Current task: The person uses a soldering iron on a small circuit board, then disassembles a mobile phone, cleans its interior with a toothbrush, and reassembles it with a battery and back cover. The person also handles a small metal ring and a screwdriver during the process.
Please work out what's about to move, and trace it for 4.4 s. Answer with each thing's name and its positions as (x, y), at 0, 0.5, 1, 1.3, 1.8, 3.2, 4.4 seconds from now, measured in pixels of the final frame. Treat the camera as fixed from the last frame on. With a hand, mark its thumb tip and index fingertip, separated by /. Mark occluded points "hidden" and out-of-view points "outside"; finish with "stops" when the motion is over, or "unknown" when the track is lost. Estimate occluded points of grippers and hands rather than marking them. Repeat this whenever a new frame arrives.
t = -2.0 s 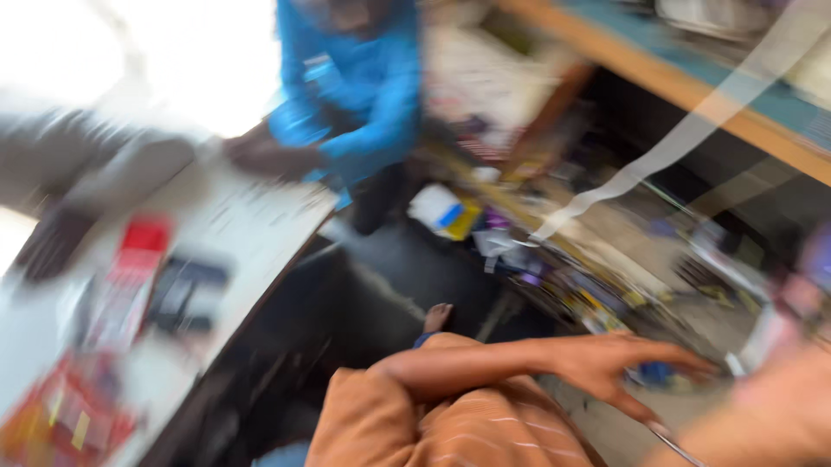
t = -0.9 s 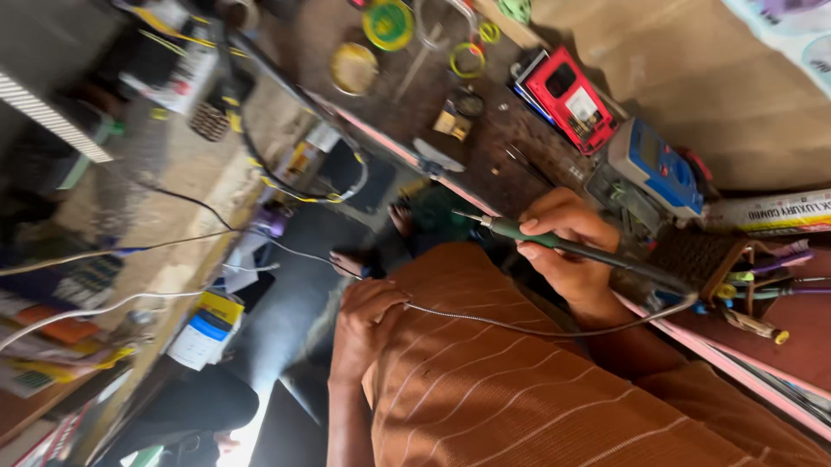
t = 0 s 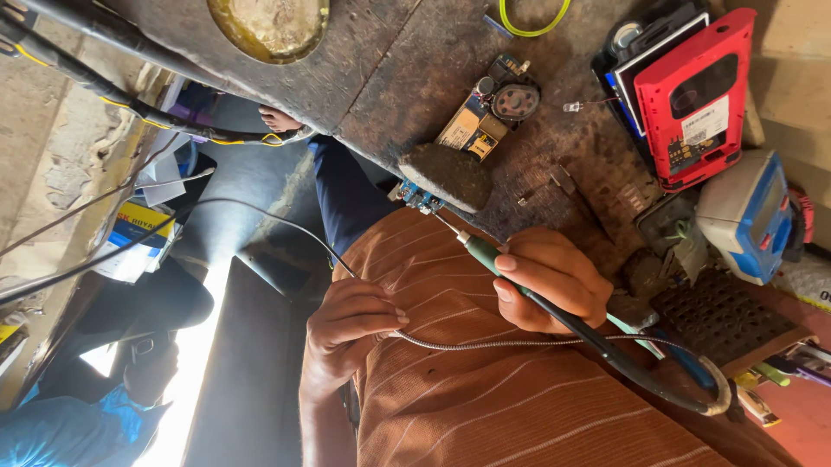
green-handled soldering iron with cord: (526, 285) (531, 262) (544, 266) (544, 259) (549, 248) (543, 271) (565, 248)
left hand: (388, 332)/(399, 320) (385, 295)/(396, 288) (390, 286)/(401, 280) (397, 279)/(404, 274) (395, 268)/(406, 264) (384, 291)/(396, 286) (395, 265)/(405, 260)
right hand: (501, 277)/(523, 263) (507, 254)/(532, 242) (519, 260)/(545, 244) (521, 253)/(546, 235) (527, 246)/(552, 224) (521, 270)/(546, 252) (541, 249)/(571, 227)

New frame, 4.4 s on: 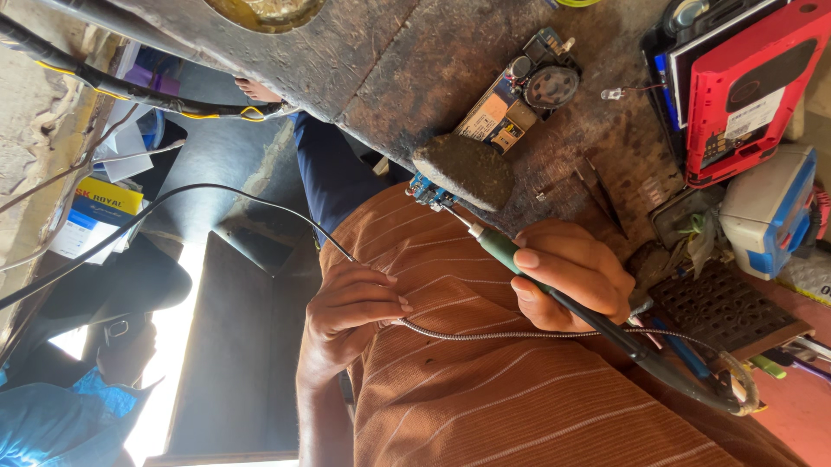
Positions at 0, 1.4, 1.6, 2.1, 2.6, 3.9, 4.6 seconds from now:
green-handled soldering iron with cord: (540, 280) (560, 302) (544, 295) (520, 296) (528, 300) (540, 292) (542, 280)
left hand: (397, 316)/(404, 310) (406, 344)/(414, 337) (405, 346)/(411, 339) (395, 348)/(402, 343) (398, 348)/(407, 342) (393, 326)/(407, 324) (396, 312)/(405, 310)
right hand: (520, 284)/(540, 259) (540, 308)/(556, 283) (526, 297)/(543, 275) (501, 298)/(520, 276) (510, 305)/(528, 284) (521, 297)/(541, 276) (522, 282)/(544, 260)

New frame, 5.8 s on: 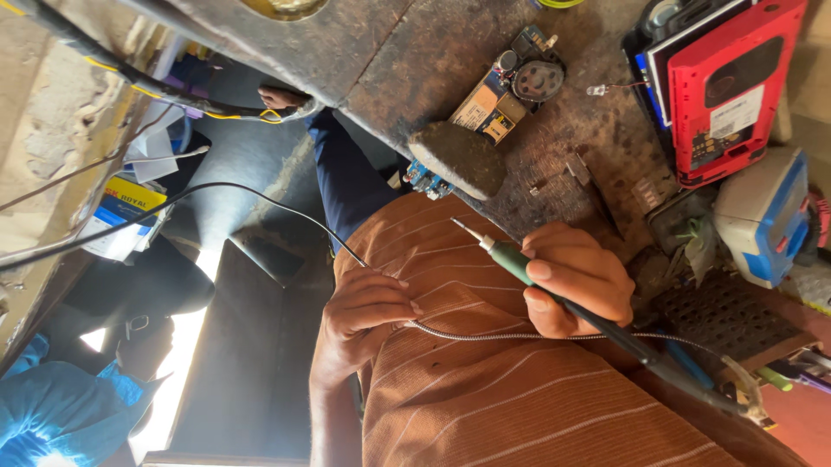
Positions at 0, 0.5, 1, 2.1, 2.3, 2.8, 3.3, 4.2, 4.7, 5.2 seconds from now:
green-handled soldering iron with cord: (552, 289) (540, 146) (405, 131) hidden hidden hidden hidden hidden hidden hidden
phone circuit board with screen: (480, 114) (480, 114) (480, 114) (480, 114) (480, 114) (480, 114) (480, 114) (443, 162) (461, 126) outside
flat grey stone: (457, 158) (457, 158) (457, 158) (457, 158) (457, 158) (460, 157) (460, 165) (423, 79) (423, 79) hidden
left hand: (404, 314)/(413, 310) (390, 280)/(389, 270) (387, 317)/(383, 305) (330, 278)/(321, 272) (309, 289)/(297, 281) (298, 281)/(266, 271) (311, 308)/(308, 300) (286, 318)/(290, 312) (295, 320)/(297, 313) (295, 320)/(226, 298)
right hand: (536, 290)/(550, 265) (541, 159)/(529, 138) (363, 139)/(361, 117) unknown

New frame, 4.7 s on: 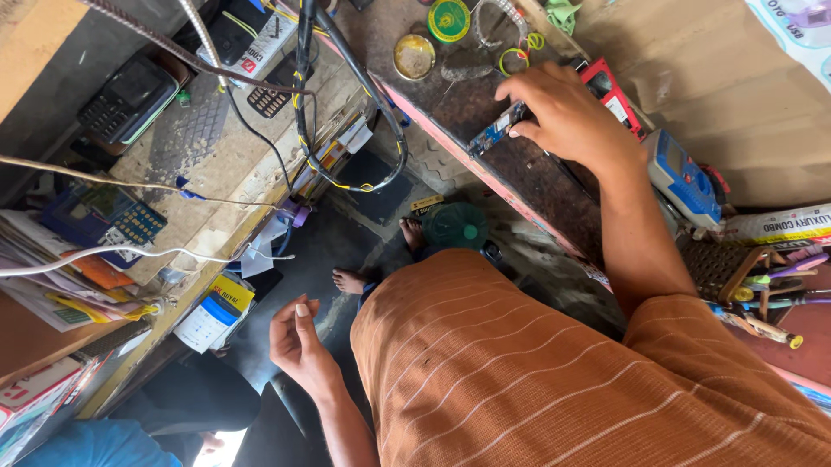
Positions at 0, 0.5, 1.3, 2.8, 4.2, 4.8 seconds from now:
phone circuit board with screen: (500, 128) (101, 337) outside outside outside outside
left hand: (301, 305)/(304, 299) (299, 305)/(235, 272) outside outside outside outside
right hand: (515, 134)/(506, 105) (334, 220)/(324, 223) (224, 443)/(197, 432) outside outside outside

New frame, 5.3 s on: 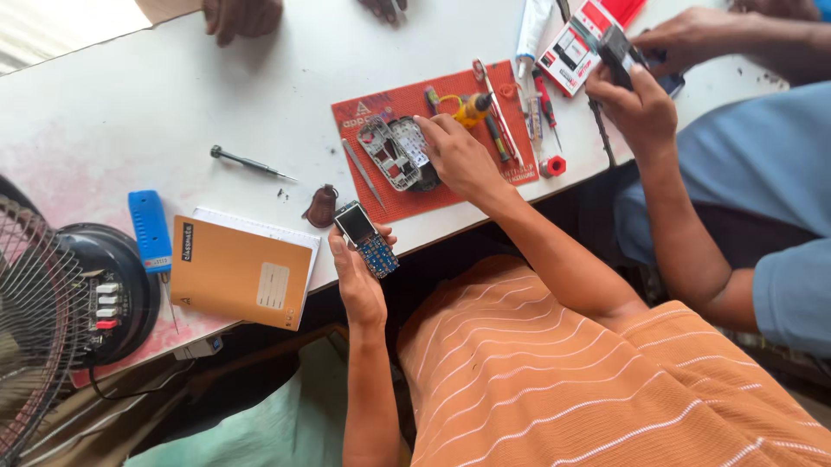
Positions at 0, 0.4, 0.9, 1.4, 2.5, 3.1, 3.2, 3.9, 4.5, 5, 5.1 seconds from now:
phone circuit board with screen: (367, 241) (365, 229) (364, 206) (380, 171) (387, 175) (378, 178) (382, 176) (395, 173) stops
white keypad dome sheet: (413, 143) (415, 145) (440, 160) (428, 173) (426, 200) (431, 177) (432, 179) (413, 188) stops
left hand: (333, 242)/(358, 216) (328, 235)/(351, 203) (329, 206)/(353, 182) (382, 192)/(358, 152) (351, 179)/(372, 147) (338, 178)/(368, 153) (350, 178)/(367, 151) (403, 196)/(371, 150) stops
right hand: (427, 151)/(420, 118) (419, 149)/(421, 129) (429, 161)/(432, 154) (445, 173)/(448, 153) (416, 196)/(412, 190) (434, 180)/(430, 172) (436, 180)/(430, 168) (422, 190)/(420, 176) (426, 192)/(417, 177) stops

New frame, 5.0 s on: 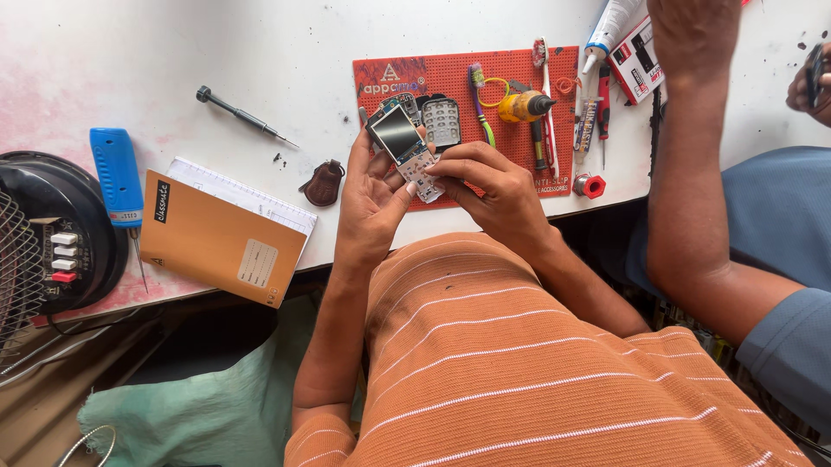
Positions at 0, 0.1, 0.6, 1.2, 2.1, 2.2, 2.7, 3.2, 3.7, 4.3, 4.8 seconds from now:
left hand: (415, 183)/(383, 117) (414, 183)/(383, 118) (412, 182)/(380, 117) (410, 181)/(378, 118) (409, 180)/(379, 117) (409, 180)/(379, 117) (410, 181)/(378, 118) (410, 181)/(379, 118) (410, 182)/(381, 118) (410, 167)/(380, 118) (410, 165)/(386, 123)

